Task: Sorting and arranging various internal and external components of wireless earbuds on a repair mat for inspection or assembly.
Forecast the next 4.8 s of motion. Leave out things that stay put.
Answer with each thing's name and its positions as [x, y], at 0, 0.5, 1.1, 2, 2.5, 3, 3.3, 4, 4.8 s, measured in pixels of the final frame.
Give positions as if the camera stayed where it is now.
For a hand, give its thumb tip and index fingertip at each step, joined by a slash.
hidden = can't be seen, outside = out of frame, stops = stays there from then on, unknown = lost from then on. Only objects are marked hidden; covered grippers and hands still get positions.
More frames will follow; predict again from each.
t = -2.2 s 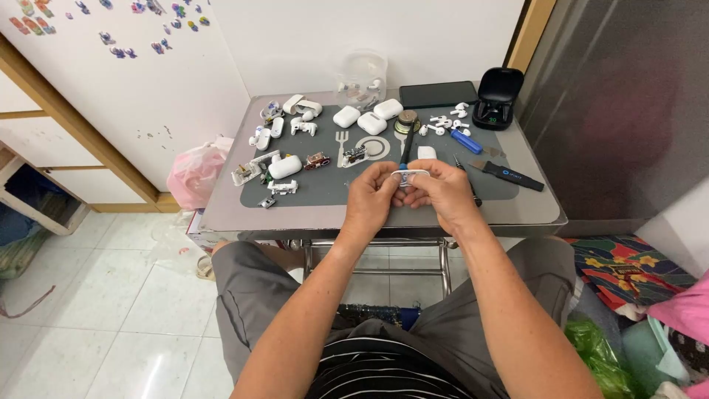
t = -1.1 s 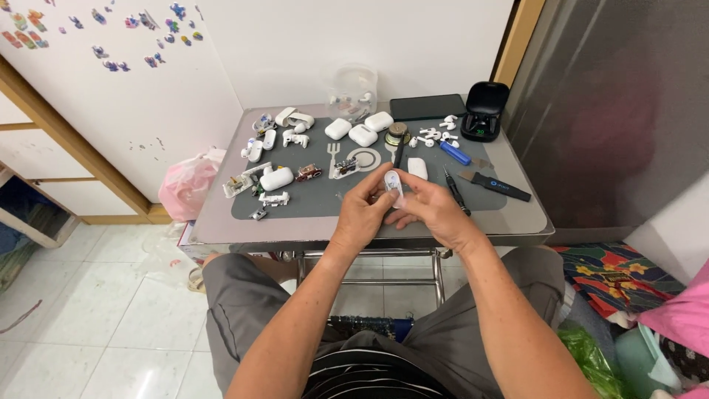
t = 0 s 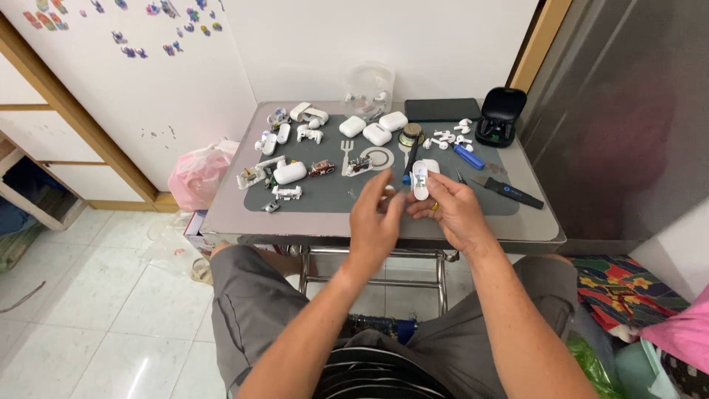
white oval inner lid liner: [388, 192] [388, 192] [393, 194] [377, 194] [426, 175] [424, 179] [417, 180] [413, 183] [412, 187]
right hand: [430, 182]/[417, 173] [438, 177]/[426, 171] [443, 177]/[430, 168] [440, 180]/[428, 169] [437, 180]/[428, 168] [436, 182]/[425, 171] [429, 185]/[420, 173] [413, 193]/[412, 184] [410, 195]/[408, 186]

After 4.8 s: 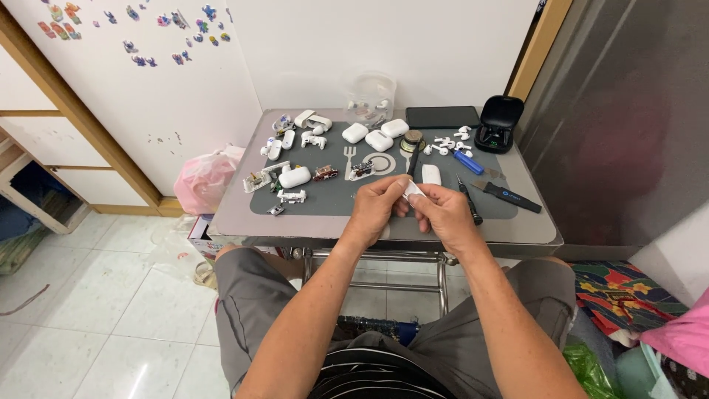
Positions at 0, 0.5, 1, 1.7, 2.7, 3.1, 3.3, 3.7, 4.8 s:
white earbud case lid with metal hinge: [412, 190] [415, 195] [414, 194] [416, 192] [410, 193] [412, 190] [406, 197] [498, 147] [399, 144]
left hand: [404, 180]/[409, 176] [400, 180]/[406, 179] [404, 182]/[407, 180] [406, 189]/[410, 180] [413, 194]/[408, 181] [404, 190]/[401, 176] [397, 193]/[402, 180] [419, 165]/[435, 156] [357, 160]/[353, 148]
right hand: [410, 197]/[409, 188] [434, 180]/[413, 186] [421, 191]/[417, 185] [413, 196]/[411, 195] [423, 189]/[414, 186] [414, 199]/[411, 190] [405, 210]/[408, 201] [483, 157]/[485, 156] [397, 150]/[397, 144]

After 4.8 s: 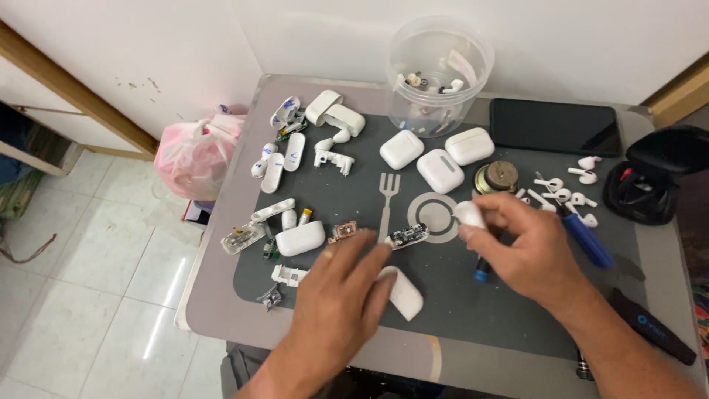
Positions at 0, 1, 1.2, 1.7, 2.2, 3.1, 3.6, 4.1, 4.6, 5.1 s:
white earbud case lid with metal hinge: [470, 216] [484, 205] [489, 203] [490, 206] [483, 207] [481, 208] [481, 208] [482, 210] [493, 198] [484, 200]
white case insert with black circuit board: [408, 236] [449, 190] [450, 193] [467, 194] [454, 195] [455, 196] [454, 197] [453, 200] [454, 201] [446, 196]
left hand: [393, 271]/[388, 249] [451, 199]/[452, 187] [453, 206]/[453, 187] [449, 211]/[471, 190] [455, 204]/[449, 165] [458, 210]/[461, 176] [457, 209]/[459, 175] [456, 211]/[459, 179] [455, 202]/[454, 169] [446, 201]/[447, 169]
right hand: [465, 231]/[465, 212] [481, 211]/[474, 195] [491, 205]/[475, 198] [493, 204]/[474, 195] [485, 204]/[469, 198] [471, 215]/[471, 199] [471, 211]/[467, 201] [470, 212]/[470, 201] [490, 210]/[492, 181] [489, 212]/[493, 170]

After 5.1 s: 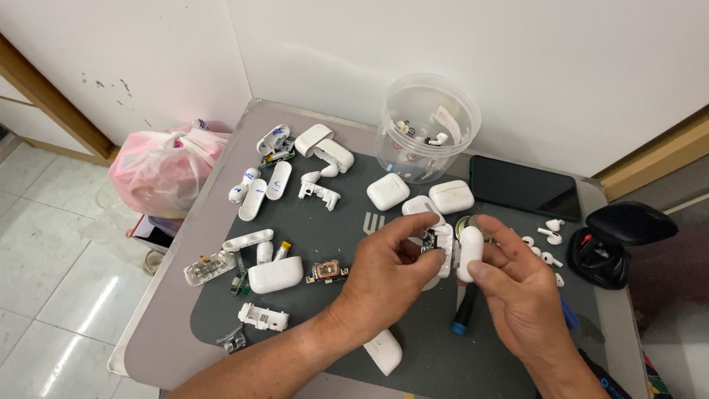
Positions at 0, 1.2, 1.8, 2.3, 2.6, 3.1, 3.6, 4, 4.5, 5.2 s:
white earbud case lid with metal hinge: [470, 253] [470, 259] [473, 261] [469, 257] [466, 253] [462, 251] [470, 255] [477, 250] [486, 242] [480, 244]
white case insert with black circuit board: [438, 246] [446, 248] [450, 253] [448, 250] [446, 249] [447, 249] [453, 255] [458, 251] [467, 242] [465, 254]
left hand: [440, 252]/[441, 220] [447, 258]/[449, 226] [449, 260]/[454, 232] [446, 259]/[452, 229] [445, 260]/[453, 229] [449, 262]/[453, 227] [451, 264]/[453, 225] [436, 239]/[436, 207] [395, 246]/[398, 227] [451, 252]/[456, 237]
right hand: [475, 265]/[479, 224] [464, 266]/[462, 254] [464, 266]/[465, 257] [465, 264]/[458, 243] [469, 264]/[466, 227] [466, 265]/[462, 229] [466, 270]/[472, 223] [472, 264]/[475, 223] [482, 253]/[484, 217] [482, 266]/[474, 221]

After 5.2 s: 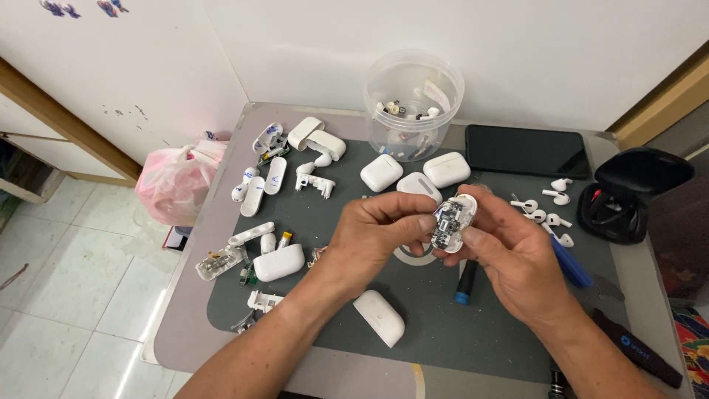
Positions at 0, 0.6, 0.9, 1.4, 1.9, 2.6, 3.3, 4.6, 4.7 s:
white earbud case lid with metal hinge: [465, 213] [466, 217] [470, 218] [461, 223] [455, 245] [453, 254] [466, 231] stops
white earbud case bottom shell: [379, 317] [379, 317] [379, 317] [379, 317] [379, 317] [379, 317] [379, 317] [410, 211] [404, 209]
white case insert with black circuit board: [450, 224] [450, 224] [454, 220] [444, 222] [446, 233] [440, 240] [457, 222] [461, 215] [457, 216]
left hand: [432, 223]/[438, 208] [433, 226]/[444, 206] [442, 234]/[447, 209] [432, 240]/[435, 209] [437, 237]/[457, 204] [433, 248]/[445, 223] [422, 250]/[446, 193] [412, 212]/[413, 178] [406, 209]/[409, 178]
right hand: [468, 234]/[459, 191] [462, 235]/[459, 196] [467, 233]/[467, 195] [454, 237]/[460, 198] [441, 262]/[441, 230] [434, 268]/[442, 250] [456, 239]/[468, 213] [464, 231]/[476, 200] [463, 233]/[473, 201]

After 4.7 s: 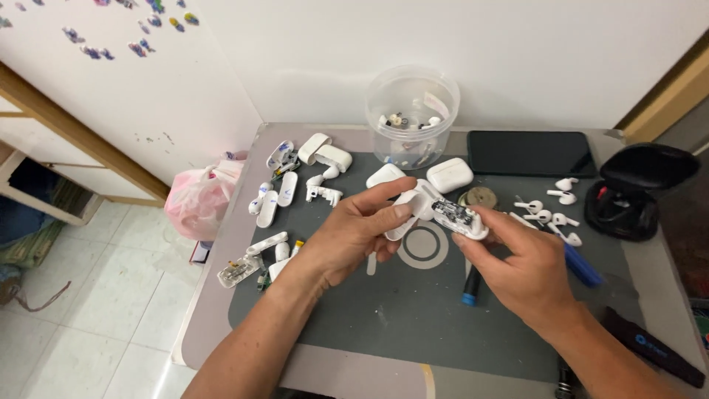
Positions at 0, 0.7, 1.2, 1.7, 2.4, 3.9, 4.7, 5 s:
white earbud case lid with metal hinge: [468, 227] [462, 231] [463, 233] [461, 241] [451, 243] [437, 247] [443, 259] [441, 244]
white earbud case bottom shell: [405, 213] [408, 212] [408, 218] [431, 228] [446, 227] [438, 231] [445, 240] [440, 226]
white case insert with black circuit board: [458, 218] [454, 222] [453, 224] [458, 235] hidden hidden hidden hidden
left hand: [406, 213]/[410, 185] [403, 221]/[408, 179] [411, 229]/[418, 206] [422, 237]/[444, 215] [429, 233]/[451, 200] [431, 252]/[436, 218] [442, 268]/[444, 213] [432, 224]/[426, 252]
right hand: [464, 234]/[472, 203] [456, 241]/[468, 211] [455, 241]/[462, 213] [453, 245]/[458, 217] [444, 254]/[445, 230] [445, 256]/[447, 208] [452, 266]/[451, 218] [451, 255]/[443, 224]

